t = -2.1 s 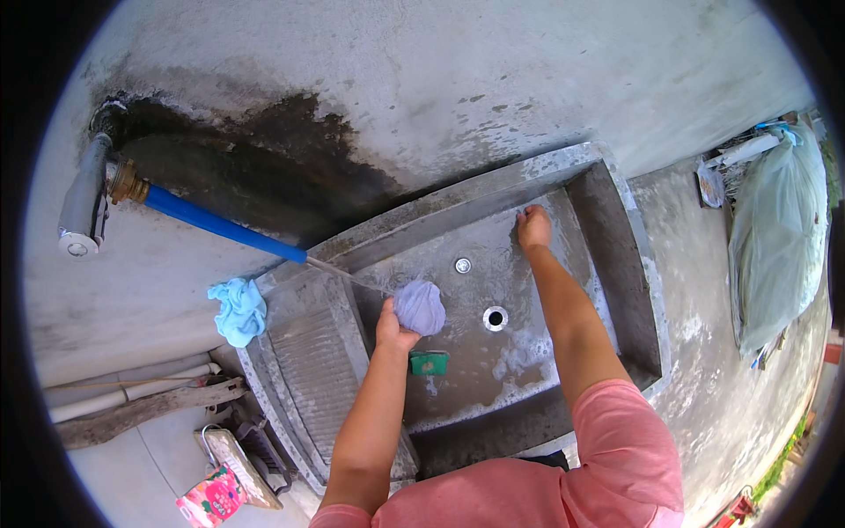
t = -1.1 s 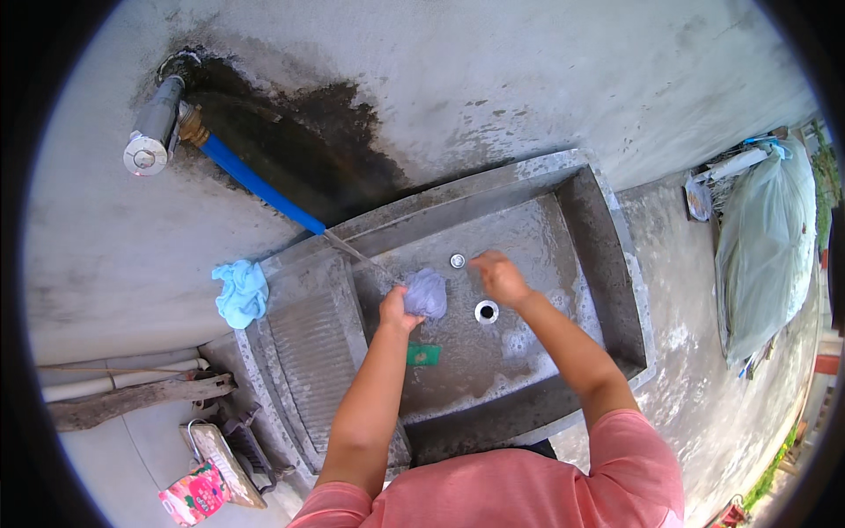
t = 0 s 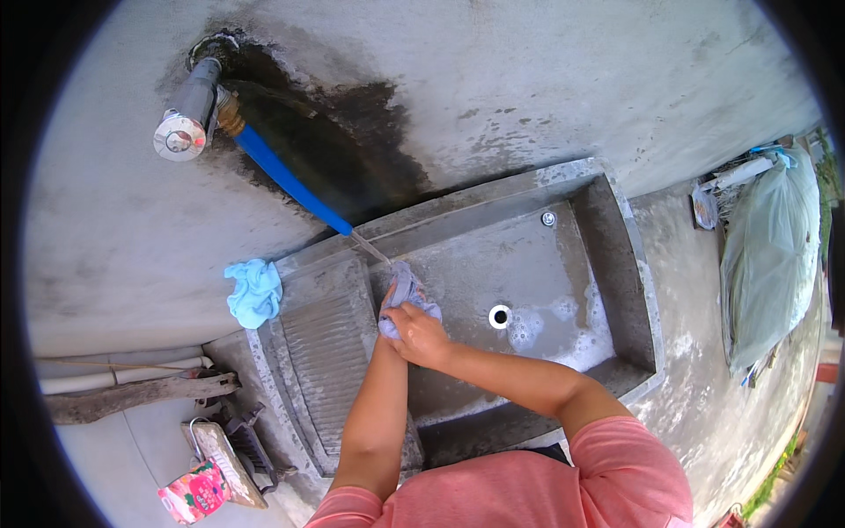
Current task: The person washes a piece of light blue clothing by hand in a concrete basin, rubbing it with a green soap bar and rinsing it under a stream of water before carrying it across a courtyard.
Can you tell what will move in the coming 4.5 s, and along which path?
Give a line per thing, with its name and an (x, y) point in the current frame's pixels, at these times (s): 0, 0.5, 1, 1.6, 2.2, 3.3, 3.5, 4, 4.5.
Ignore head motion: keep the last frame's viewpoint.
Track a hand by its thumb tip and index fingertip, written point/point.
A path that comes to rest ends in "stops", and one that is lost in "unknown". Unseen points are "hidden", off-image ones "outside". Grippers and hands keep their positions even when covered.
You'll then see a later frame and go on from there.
lavender cloth: (409, 296) (427, 290) (402, 293) (400, 279) (488, 216) (469, 290) (465, 302) (402, 303) (597, 224)
left hand: (387, 283)/(411, 275) (406, 268)/(424, 264) (393, 281)/(415, 273) (390, 293)/(414, 288) (413, 251)/(414, 255) (413, 261)/(420, 260) (435, 269)/(441, 280) (387, 294)/(411, 296) (414, 262)/(416, 263)
right hand: (393, 325)/(396, 303) (427, 255)/(424, 253) (403, 299)/(406, 282) (398, 279)/(398, 245) (505, 205)/(492, 187) (583, 279)/(586, 259) (474, 299)/(471, 266) (411, 304)/(398, 275) (594, 255)/(597, 246)

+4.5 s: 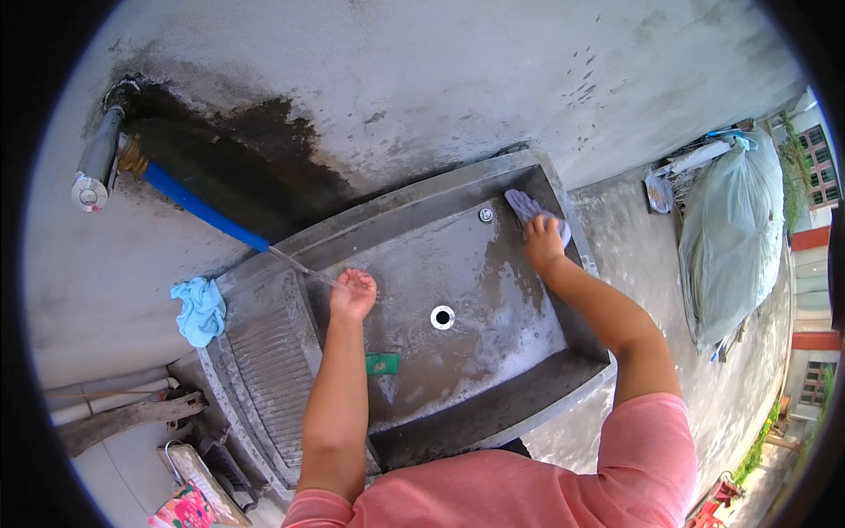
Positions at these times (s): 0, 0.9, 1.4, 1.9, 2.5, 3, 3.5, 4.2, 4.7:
lavender cloth: (533, 215) (525, 314) (368, 286) (378, 303) (379, 304) (382, 296) (345, 279) (365, 295) (378, 304)
left hand: (347, 270)/(348, 272) (372, 278)/(380, 281) (352, 292)/(350, 284) (370, 292)/(361, 281) (370, 292)/(361, 281) (362, 283)/(370, 279) (334, 285)/(355, 279) (344, 302)/(340, 296) (352, 299)/(366, 295)
right hand: (532, 247)/(536, 238) (507, 293)/(509, 277) (344, 279)/(335, 282) (540, 207)/(534, 197) (555, 223)/(551, 202) (480, 248)/(487, 226) (351, 300)/(355, 264) (373, 270)/(385, 258) (369, 274)/(378, 274)

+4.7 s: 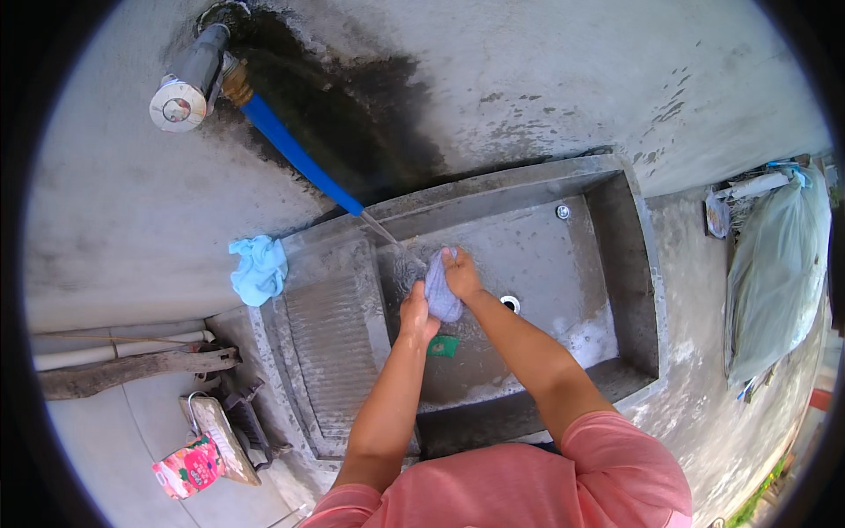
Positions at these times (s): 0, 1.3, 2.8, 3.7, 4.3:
lavender cloth: (441, 288) (617, 275) hidden (459, 405) (434, 310)
green scouring pad: (442, 346) (444, 271) (410, 287) (418, 279) (405, 270)
left hand: (416, 279)/(430, 277) (431, 258)/(435, 255) (412, 262)/(422, 261) (409, 252)/(417, 248) (398, 245)/(406, 239)
right hand: (437, 256)/(444, 258) (612, 306)/(609, 294) (386, 409)/(370, 408) (501, 418)/(482, 410) (454, 339)/(440, 318)

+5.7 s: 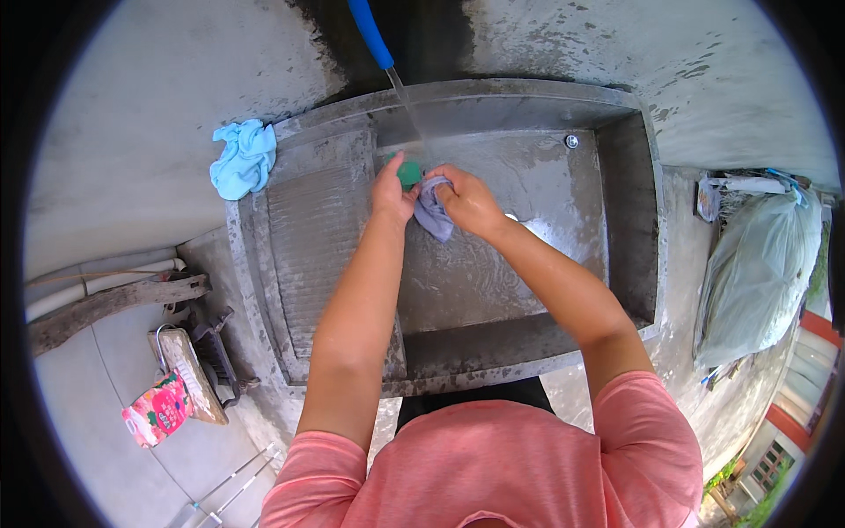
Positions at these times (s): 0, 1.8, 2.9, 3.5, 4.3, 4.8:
lavender cloth: (434, 209) (408, 172) (446, 192) (485, 142) (435, 185) (416, 184)
green scouring pad: (409, 173) hidden (434, 156) stops
left hand: (395, 157)/(402, 161) (397, 164)/(410, 161) (429, 179)/(426, 188) (423, 188)/(390, 169) (436, 164)/(436, 148) (402, 166)/(422, 162)
right hand: (441, 189)/(434, 181) (410, 174)/(422, 157) (463, 146)/(459, 169) (576, 134)/(576, 119) (452, 179)/(452, 163) (373, 208)/(386, 193)

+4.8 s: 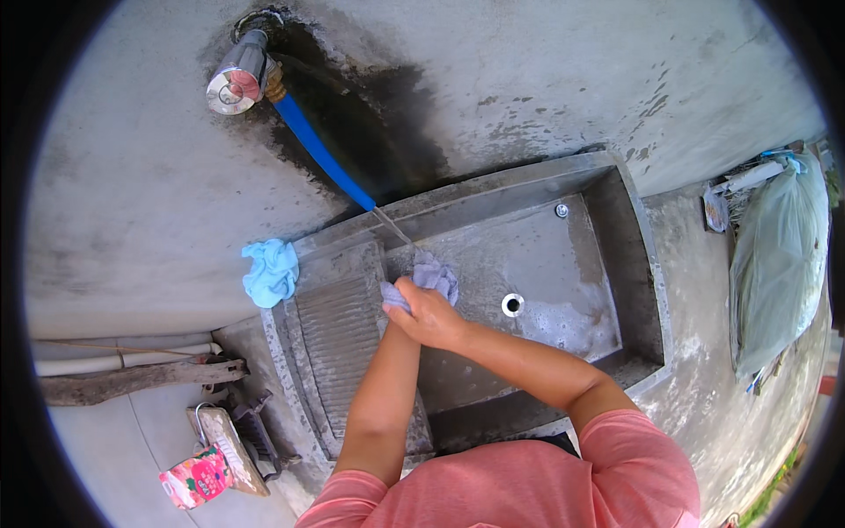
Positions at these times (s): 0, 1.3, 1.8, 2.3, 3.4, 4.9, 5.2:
lavender cloth: (428, 281) (452, 271) (449, 251) (421, 270) (475, 261) (470, 264) (458, 265)
left hand: (416, 263)/(434, 256) (434, 256)/(445, 252) (429, 258)/(440, 269) (414, 262)/(437, 258) (420, 250)/(426, 251) (431, 261)/(428, 257) (430, 282)/(423, 272)
right hand: (391, 310)/(400, 295) (454, 233)/(458, 232) (456, 245)/(461, 229) (429, 269)/(435, 265) (432, 272)/(436, 273) (434, 271)/(438, 265) (436, 281)/(436, 269)

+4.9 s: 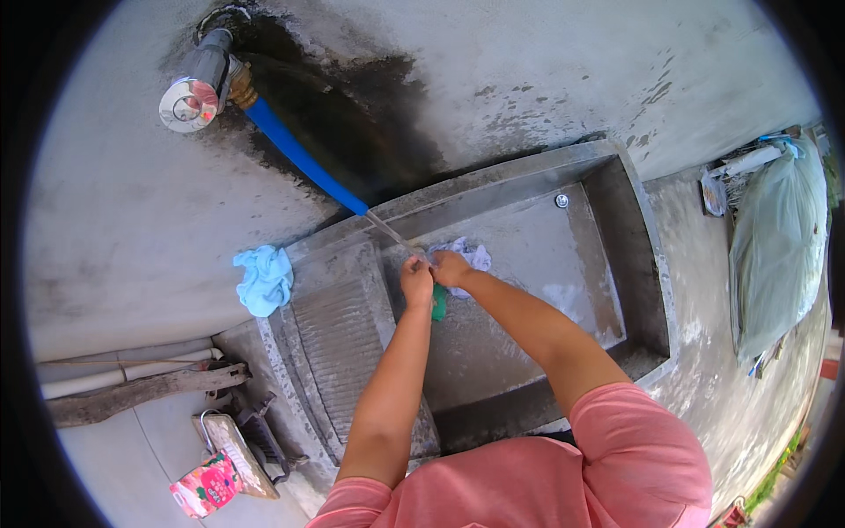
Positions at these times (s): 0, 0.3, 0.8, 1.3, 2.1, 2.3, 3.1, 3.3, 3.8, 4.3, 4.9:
lavender cloth: (465, 261) (452, 263) (459, 285) (441, 284) (425, 288) (436, 282) (428, 271) (428, 277) (447, 298) (457, 276) (433, 273)
left hand: (423, 260)/(420, 256) (425, 282)/(416, 272) (440, 288)/(426, 284) (398, 264)/(393, 240) (405, 266)/(432, 262) (411, 259)/(439, 253) (405, 257)/(426, 247) (408, 261)/(427, 257) (443, 256)/(440, 252) (462, 263)/(451, 249) (393, 272)/(396, 272)
right hand: (428, 271)/(431, 263) (430, 282)/(429, 269) (482, 269)/(478, 256) (457, 266)/(455, 234) (406, 308)/(409, 290) (440, 243)/(442, 248) (432, 236)/(442, 234) (430, 246)/(441, 246) (428, 246)/(421, 248) (370, 400)/(356, 391) (432, 280)/(446, 254)

